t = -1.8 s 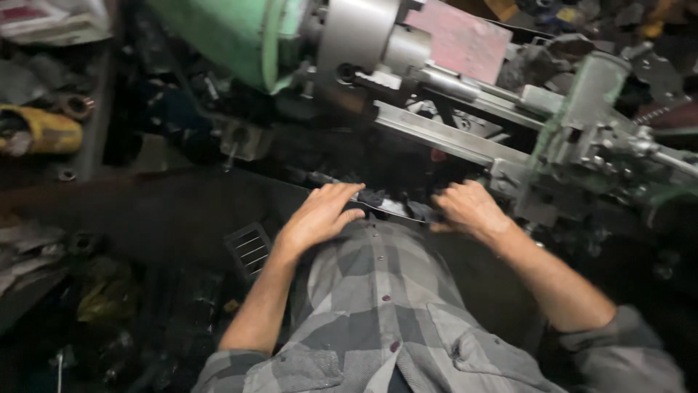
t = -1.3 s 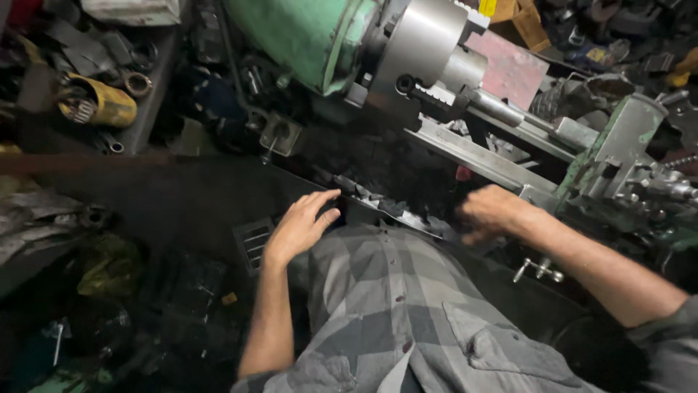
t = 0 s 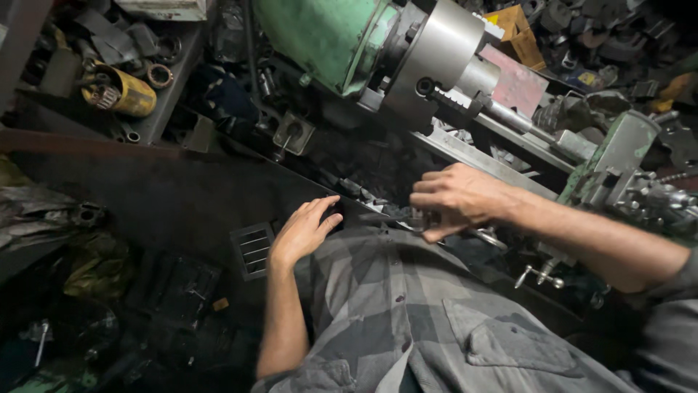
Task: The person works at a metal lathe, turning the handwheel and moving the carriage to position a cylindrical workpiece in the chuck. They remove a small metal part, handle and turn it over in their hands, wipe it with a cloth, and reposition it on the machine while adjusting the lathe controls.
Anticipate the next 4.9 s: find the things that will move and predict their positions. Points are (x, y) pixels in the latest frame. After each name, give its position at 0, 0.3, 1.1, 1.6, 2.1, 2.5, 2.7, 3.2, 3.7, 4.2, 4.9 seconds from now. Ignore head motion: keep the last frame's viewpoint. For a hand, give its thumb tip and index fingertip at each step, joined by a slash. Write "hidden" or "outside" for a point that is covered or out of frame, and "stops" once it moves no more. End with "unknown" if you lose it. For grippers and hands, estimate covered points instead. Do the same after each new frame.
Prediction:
steel connecting rod with ring end: (428, 218) (473, 219) (464, 217) (465, 214) (458, 224) (443, 216) (435, 208) (431, 206) (441, 219) (440, 216) (436, 203)
short shiny steel pin: hidden hidden (445, 213) (442, 217) (452, 223) (446, 205) (436, 212) (445, 198) (462, 211) (513, 179) (472, 196)
left hand: (340, 218)/(336, 197) (336, 214)/(332, 194) (341, 209)/(337, 189) (347, 212)/(344, 192) (374, 213)/(375, 193) (428, 231)/(438, 204) (433, 220)/(444, 183) (426, 200)/(437, 202) (448, 219)/(458, 216) (442, 220)/(450, 207) (431, 189)/(441, 181)
right hand: (437, 240)/(433, 208) (473, 232)/(475, 209) (463, 232)/(469, 204) (455, 228)/(457, 199) (459, 242)/(463, 213) (442, 230)/(463, 206) (443, 224)/(458, 203) (449, 203)/(441, 184) (467, 212)/(457, 203) (509, 182)/(517, 172) (470, 206)/(473, 188)

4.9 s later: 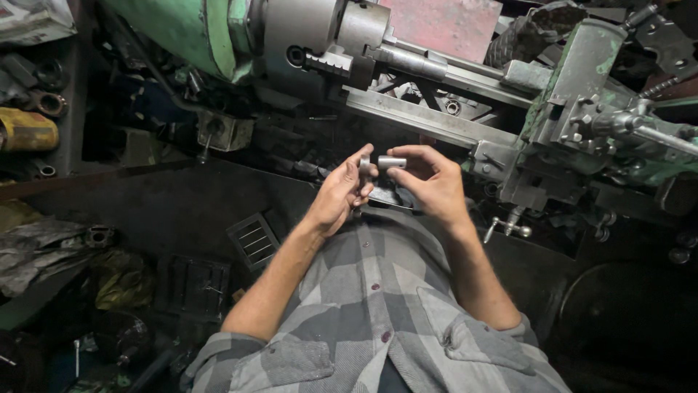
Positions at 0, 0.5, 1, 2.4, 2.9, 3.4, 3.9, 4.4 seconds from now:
steel connecting rod with ring end: (363, 175) (355, 171) (355, 171) (387, 220) (390, 223) (385, 230) (385, 231) (387, 185)
short shiny steel pin: (392, 162) (364, 169) (362, 173) hidden hidden hidden hidden (384, 193)
left hand: (349, 162)/(369, 150) (357, 174)/(359, 141) (359, 175)/(366, 146) (387, 221)/(397, 216) (389, 224)/(396, 222) (378, 235)/(402, 218) (383, 238)/(403, 225) (383, 195)/(380, 179)
right hand: (391, 173)/(392, 153) (369, 181)/(373, 162) (365, 185)/(364, 165) (408, 216)/(391, 213) (410, 212)/(396, 214) (400, 227)/(389, 226) (399, 229)/(391, 231) (401, 169)/(388, 158)

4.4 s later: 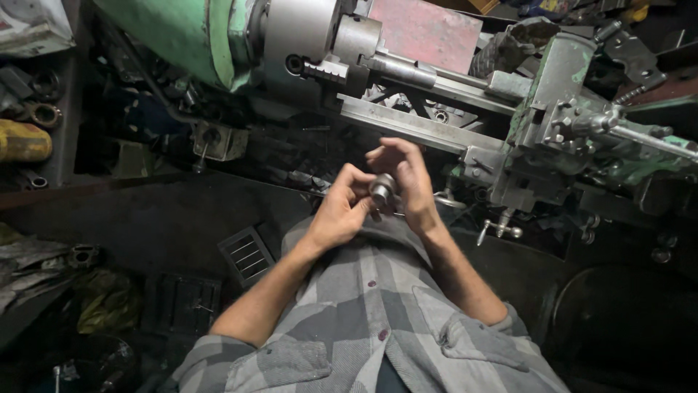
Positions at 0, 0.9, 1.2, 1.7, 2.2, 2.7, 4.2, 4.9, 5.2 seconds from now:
steel connecting rod with ring end: (383, 187) (390, 199) (395, 188) (389, 190) (374, 190) hidden (360, 194) (362, 180) (380, 175)
short shiny steel pin: (380, 195) (390, 206) (397, 197) hidden hidden hidden (356, 197) (363, 185) (387, 181)
left hand: (379, 198)/(376, 182) (333, 190)/(339, 170) (306, 199)/(307, 170) (280, 199)/(281, 173) (273, 197)/(274, 173) (311, 220)/(332, 200) (356, 201)/(367, 189) (362, 188)/(347, 154) (348, 181)/(339, 157)
right hand: (396, 171)/(383, 161) (392, 219)/(402, 194) (400, 209)/(411, 186) (399, 210)/(398, 182) (387, 212)/(388, 185) (331, 219)/(294, 212) (341, 215)/(354, 170) (361, 186)/(354, 168) (381, 178)/(370, 165)

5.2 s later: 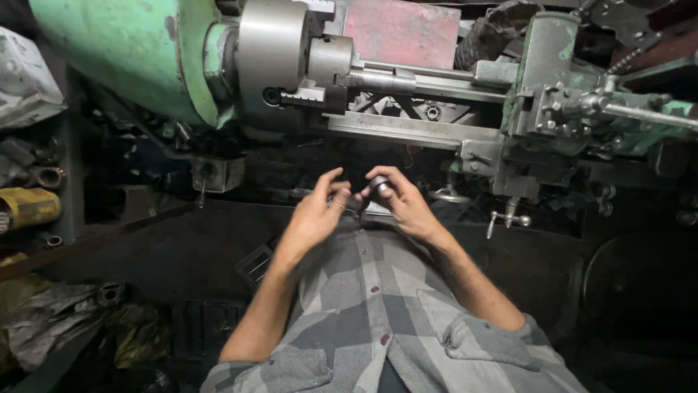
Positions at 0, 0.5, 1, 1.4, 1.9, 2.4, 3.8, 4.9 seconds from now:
steel connecting rod with ring end: (377, 186) (368, 199) (370, 200) (367, 204) (376, 206) (389, 219) (664, 123) (651, 97)
short shiny steel pin: (385, 191) (371, 200) (376, 204) (371, 207) (374, 204) (392, 224) (671, 112) (655, 85)
left hand: (347, 195)/(335, 172) (356, 188)/(370, 178) (379, 208)/(376, 179) (374, 211)/(374, 185) (369, 211)/(375, 182) (389, 231)/(401, 202) outside (692, 12)/(633, 117)
right hand: (379, 190)/(367, 177) (375, 202)/(355, 197) (375, 207)/(364, 191) (369, 204)/(363, 197) (381, 208)/(364, 202) (392, 230)/(383, 221) (646, 138)/(644, 139) (651, 116)/(630, 115)

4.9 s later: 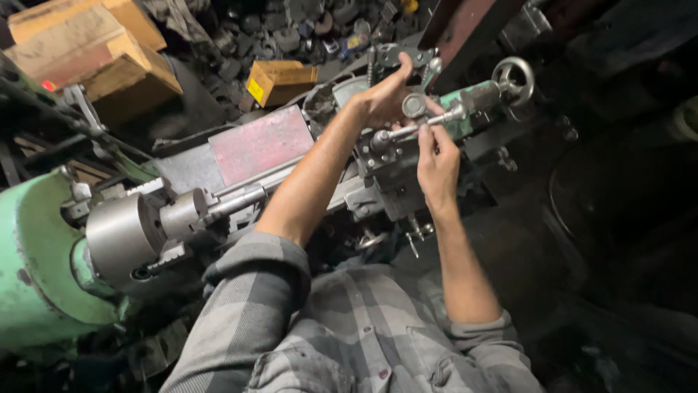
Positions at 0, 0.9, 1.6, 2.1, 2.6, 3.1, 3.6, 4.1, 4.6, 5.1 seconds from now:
steel connecting rod with ring end: (418, 114) (418, 110) (424, 113) (413, 117) (402, 125) (408, 118) (425, 106) (432, 107) (438, 111) (417, 112)
short shiny steel pin: (413, 106) (412, 101) (421, 105) (408, 108) (398, 117) (402, 108) (422, 94) (431, 94) (437, 97) (412, 102)
left hand: (407, 50)/(438, 118) (412, 49)/(443, 110) (405, 50)/(439, 118) (406, 52)/(440, 118) (434, 64)/(419, 110) (414, 44)/(426, 103) (401, 41)/(436, 110) (403, 46)/(430, 112) (406, 50)/(434, 110) (413, 54)/(435, 113)
right hand: (426, 125)/(418, 129) (425, 125)/(417, 136) (429, 136)/(419, 156) (425, 132)/(418, 154) (405, 137)/(416, 139) (414, 140)/(424, 145) (424, 132)/(431, 143) (425, 137)/(433, 151) (429, 142)/(430, 149) (419, 135)/(425, 148)

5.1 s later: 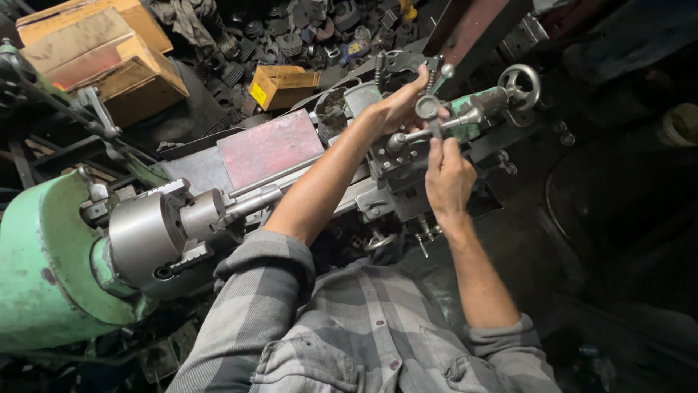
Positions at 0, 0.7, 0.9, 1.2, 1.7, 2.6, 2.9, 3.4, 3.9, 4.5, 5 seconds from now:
steel connecting rod with ring end: (432, 117) (433, 112) (497, 116) (430, 119) (437, 117) (424, 115) (439, 114) (447, 143) (383, 240) (350, 256) (325, 277)
left hand: (427, 62)/(446, 118) (432, 67)/(445, 113) (420, 60)/(453, 113) (419, 59)/(448, 119) (417, 59)/(445, 118) (420, 57)/(442, 116) (421, 58)/(448, 115) (411, 58)/(410, 89) (323, 254)/(321, 273) (260, 307)/(259, 289) (248, 288)/(242, 283)
right hand: (434, 138)/(439, 151) (447, 126)/(434, 145) (486, 143)/(473, 155) (438, 133)/(425, 147) (445, 139)/(437, 157) (438, 131)/(431, 156) (448, 137)/(438, 164) (451, 159)/(436, 172) (390, 252)/(383, 242) (356, 270)/(353, 257) (332, 291)/(329, 279)

